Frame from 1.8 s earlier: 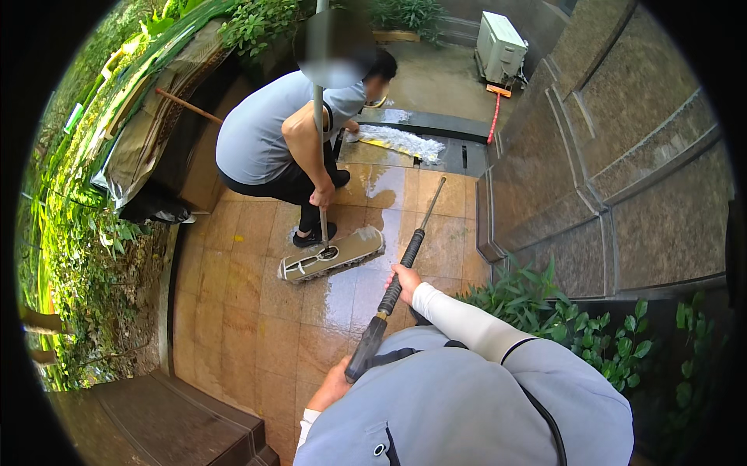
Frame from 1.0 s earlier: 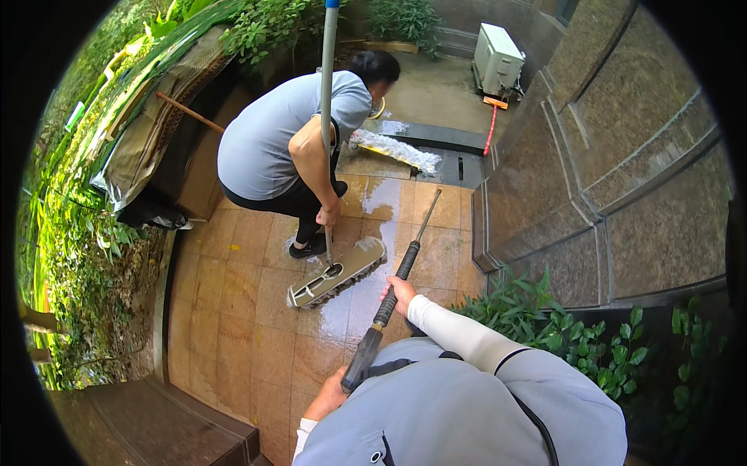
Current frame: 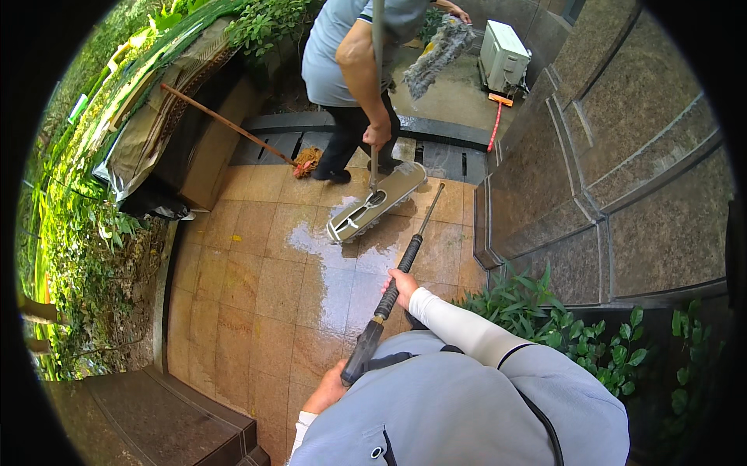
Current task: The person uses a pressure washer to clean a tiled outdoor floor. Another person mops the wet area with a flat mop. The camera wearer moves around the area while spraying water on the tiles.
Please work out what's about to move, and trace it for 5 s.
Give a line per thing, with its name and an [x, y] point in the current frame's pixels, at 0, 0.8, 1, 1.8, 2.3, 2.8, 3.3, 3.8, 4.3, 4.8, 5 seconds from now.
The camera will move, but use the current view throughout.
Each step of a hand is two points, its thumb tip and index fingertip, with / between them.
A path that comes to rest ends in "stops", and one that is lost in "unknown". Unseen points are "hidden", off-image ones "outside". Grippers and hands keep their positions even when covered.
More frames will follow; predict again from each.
black pressure washer spray gun: [382, 313] [399, 301] [407, 289] [407, 277] [406, 283] [422, 250] [407, 278] [393, 277] [403, 276] [391, 282] [393, 280]
left hand: [362, 379]/[358, 365] [377, 367]/[374, 345] [385, 351]/[386, 330] [405, 343]/[388, 329] [401, 351]/[387, 343] [416, 308]/[404, 307] [406, 341]/[392, 341] [393, 354]/[382, 353] [399, 343]/[387, 342] stops
right hand: [388, 271]/[390, 273] [407, 254]/[407, 259] [414, 242]/[418, 248] [396, 222]/[402, 227] [399, 231]/[403, 235] [421, 214]/[422, 219] [401, 245]/[403, 248] [385, 243]/[386, 246] [398, 237]/[401, 243] [384, 244]/[387, 248] [385, 242]/[387, 247]

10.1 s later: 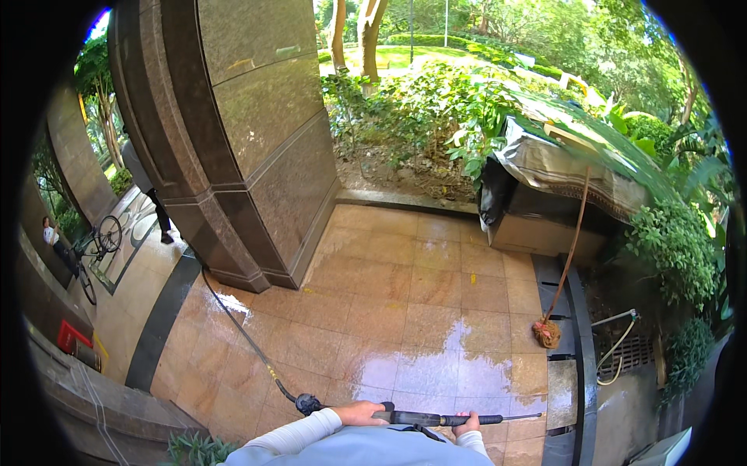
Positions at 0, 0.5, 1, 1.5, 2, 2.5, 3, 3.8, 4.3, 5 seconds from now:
black pressure washer spray gun: [434, 419] [434, 418] [435, 419] [434, 420] [430, 420] [428, 423] [430, 421] [431, 424] [428, 445] [358, 432]
right hand: [473, 411]/[469, 414] [472, 409]/[469, 412] [472, 410]/[469, 413] [472, 411]/[468, 413] [468, 412]/[464, 414] [470, 415]/[466, 416] [469, 412]/[465, 415] [468, 417]/[463, 419] [459, 429]/[456, 433] [406, 414]/[404, 417]

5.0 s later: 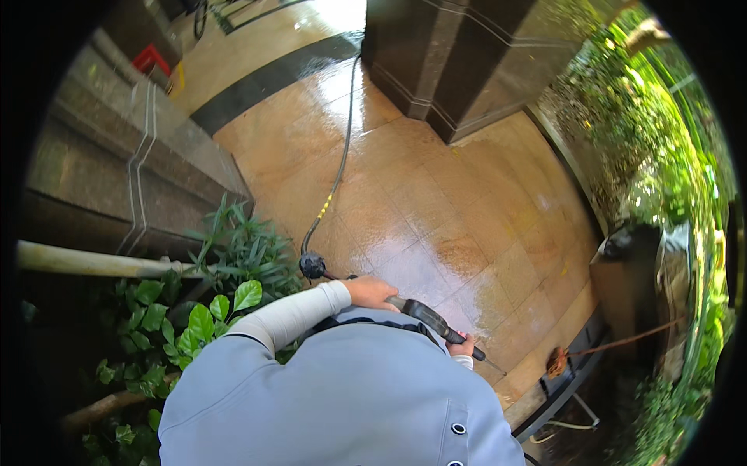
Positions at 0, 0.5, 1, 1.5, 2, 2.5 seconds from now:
black pressure washer spray gun: [439, 325] [411, 228] [378, 115] [345, 69] [325, 45] [322, 30]
left hand: [397, 314]/[392, 299] [346, 211]/[336, 204] [323, 87]/[318, 81] [294, 49]/[292, 50] [283, 31]/[283, 31] [287, 15]/[285, 17]
right hand: [468, 334]/[465, 335] [451, 242]/[450, 241] [415, 146]/[415, 145] [384, 95]/[384, 95] [363, 65]/[361, 65] [360, 48]/[357, 48]

